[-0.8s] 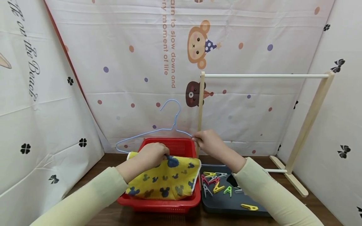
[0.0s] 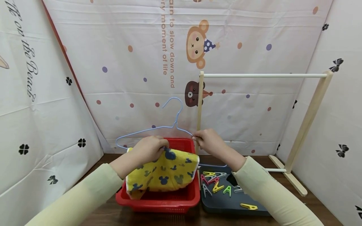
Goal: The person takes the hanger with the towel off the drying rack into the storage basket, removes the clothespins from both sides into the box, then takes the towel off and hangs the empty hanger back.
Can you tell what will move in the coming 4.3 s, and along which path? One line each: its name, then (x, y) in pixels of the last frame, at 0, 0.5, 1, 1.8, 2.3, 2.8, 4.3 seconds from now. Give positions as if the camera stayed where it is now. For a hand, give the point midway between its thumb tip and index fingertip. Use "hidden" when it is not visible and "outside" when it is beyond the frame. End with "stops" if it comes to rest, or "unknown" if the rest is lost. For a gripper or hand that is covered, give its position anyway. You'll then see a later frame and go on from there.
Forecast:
light blue wire hanger: (174, 131) (175, 132) (178, 128) (195, 144) (206, 142) (217, 144) hidden
yellow towel with blue mouse pattern: (162, 170) (162, 164) (164, 158) (151, 141) (147, 145) (147, 153) hidden
left hand: (166, 151) (163, 138) (160, 126) (146, 104) (142, 110) (144, 121) unknown
right hand: (193, 141) (193, 142) (195, 144) (212, 155) (225, 153) (237, 157) unknown

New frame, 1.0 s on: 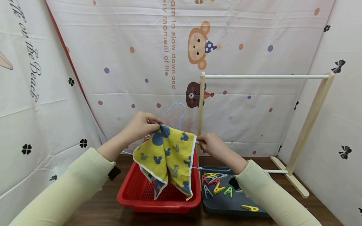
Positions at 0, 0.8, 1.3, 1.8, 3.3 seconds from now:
light blue wire hanger: (179, 129) (196, 145) (207, 143) (218, 145) hidden
yellow towel with blue mouse pattern: (165, 158) (153, 141) (148, 145) (149, 153) hidden
left hand: (162, 126) (148, 105) (143, 111) (145, 121) unknown
right hand: (196, 145) (213, 156) (227, 154) (238, 158) unknown

